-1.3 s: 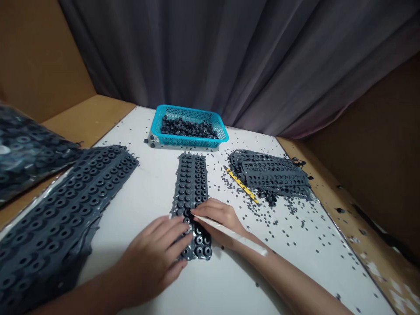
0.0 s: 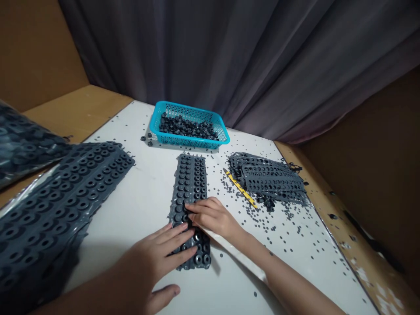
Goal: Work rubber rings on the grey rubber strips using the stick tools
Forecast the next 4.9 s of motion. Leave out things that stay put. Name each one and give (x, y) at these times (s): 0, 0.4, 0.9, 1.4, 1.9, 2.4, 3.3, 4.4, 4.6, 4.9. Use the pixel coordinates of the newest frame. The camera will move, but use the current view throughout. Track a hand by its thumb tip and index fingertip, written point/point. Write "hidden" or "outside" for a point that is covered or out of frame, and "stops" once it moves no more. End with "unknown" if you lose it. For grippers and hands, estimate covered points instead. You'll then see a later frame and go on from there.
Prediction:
white flat stick tool: (232, 251) (234, 227) (229, 233) (249, 207) (248, 196) (231, 202) (233, 217) (234, 220) (235, 222) (236, 226)
left hand: (168, 283)/(197, 252) (169, 285)/(196, 254) (169, 282)/(198, 253) (170, 282)/(197, 252) (171, 278)/(197, 252) (181, 210)/(183, 210) stops
right hand: (193, 222)/(189, 219) (201, 204)/(194, 202) (194, 216)/(191, 211) (226, 179)/(220, 177) (210, 195)/(208, 197) (200, 207)/(197, 206) (197, 217)/(193, 213) (197, 219)/(192, 218) stops

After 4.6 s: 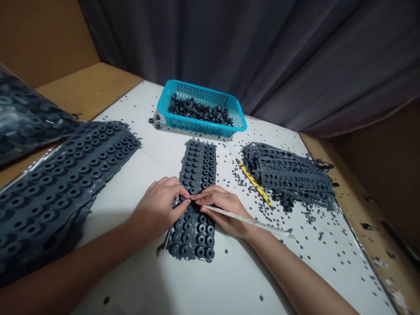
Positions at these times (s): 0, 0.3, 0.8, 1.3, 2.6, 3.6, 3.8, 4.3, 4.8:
white flat stick tool: (246, 220) (246, 224) (244, 215) (247, 224) (236, 215) (241, 205) (238, 214) (228, 215) (234, 206)
left hand: (185, 198)/(187, 201) (185, 198)/(187, 202) (186, 197)/(186, 202) (186, 197)/(186, 201) (172, 246)/(199, 219) stops
right hand: (201, 210)/(196, 208) (203, 208)/(198, 209) (202, 210)/(197, 205) (203, 208)/(198, 211) (202, 195)/(197, 192) (205, 185)/(200, 184) (202, 194)/(198, 192) (205, 179)/(200, 178) (199, 189)/(197, 186)

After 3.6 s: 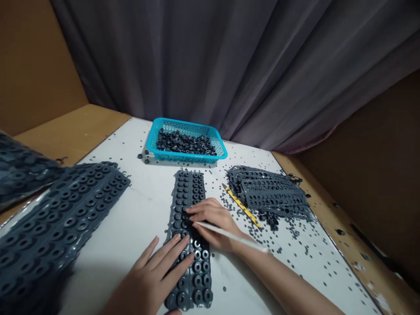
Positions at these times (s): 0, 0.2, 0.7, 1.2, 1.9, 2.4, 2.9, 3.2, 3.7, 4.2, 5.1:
white flat stick tool: (231, 235) (230, 244) (221, 247) (225, 236) (223, 244) (256, 192) (261, 195) (238, 191) (233, 188) (232, 191) (233, 196)
left hand: (171, 297)/(194, 258) (170, 297)/(194, 257) (168, 297)/(194, 257) (167, 298)/(195, 258) (168, 297)/(195, 259) (160, 287)/(176, 256) (196, 198)/(181, 202) (188, 190)/(183, 176) (194, 189)/(194, 189) stops
right hand: (197, 220)/(192, 218) (194, 229)/(190, 226) (196, 212)/(191, 210) (192, 223)/(189, 220) (191, 218)/(186, 217) (233, 178)/(229, 177) (225, 189)/(221, 191) (209, 184)/(208, 184) (204, 188)/(205, 190) (202, 189)/(202, 190) (202, 191)/(202, 192)

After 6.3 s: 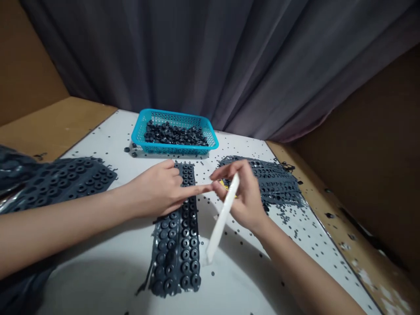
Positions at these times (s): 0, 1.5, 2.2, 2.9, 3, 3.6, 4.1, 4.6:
white flat stick tool: (222, 219) (258, 226) (218, 198) (209, 217) (207, 221) (214, 218) (209, 204) (212, 223)
left hand: (184, 195)/(202, 185) (151, 240)/(168, 225) (167, 202)/(171, 199) (165, 209)/(175, 203) stops
right hand: (212, 184)/(225, 180) (217, 202)/(200, 190) (185, 195)/(186, 195) (180, 203)/(178, 202) (178, 204)/(177, 203) (188, 187)/(183, 187) (179, 199)/(178, 200) (183, 196)/(178, 196)

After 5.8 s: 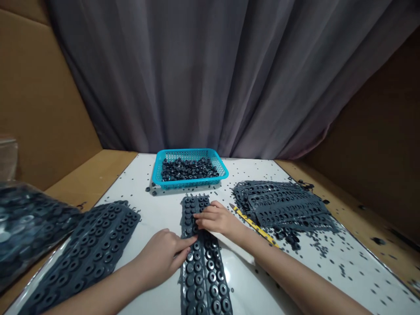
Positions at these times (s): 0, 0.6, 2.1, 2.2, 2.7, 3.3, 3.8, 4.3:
white flat stick tool: (230, 244) (229, 217) (223, 210) (224, 210) (223, 207) (219, 221) (240, 206) (212, 214)
right hand: (198, 226)/(198, 226) (202, 218)/(202, 219) (197, 212)/(197, 213) (198, 213)/(199, 215) (199, 203)/(197, 203) (196, 212)/(195, 213) (220, 195)/(219, 194) (191, 212)/(190, 212)

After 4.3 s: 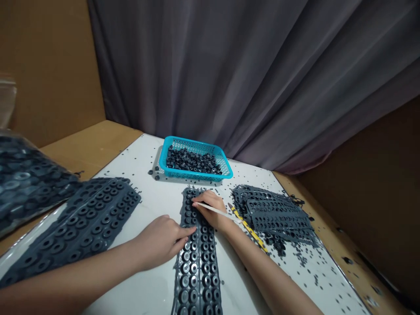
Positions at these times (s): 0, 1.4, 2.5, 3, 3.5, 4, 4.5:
white flat stick tool: (215, 210) (217, 218) (226, 224) (226, 224) (227, 228) (222, 230) (221, 234)
right hand: (194, 203)/(192, 203) (195, 199)/(193, 199) (196, 216)/(193, 216) (196, 220)/(194, 220) (199, 207)/(195, 208) (194, 222)/(191, 220) (198, 209)/(194, 209)

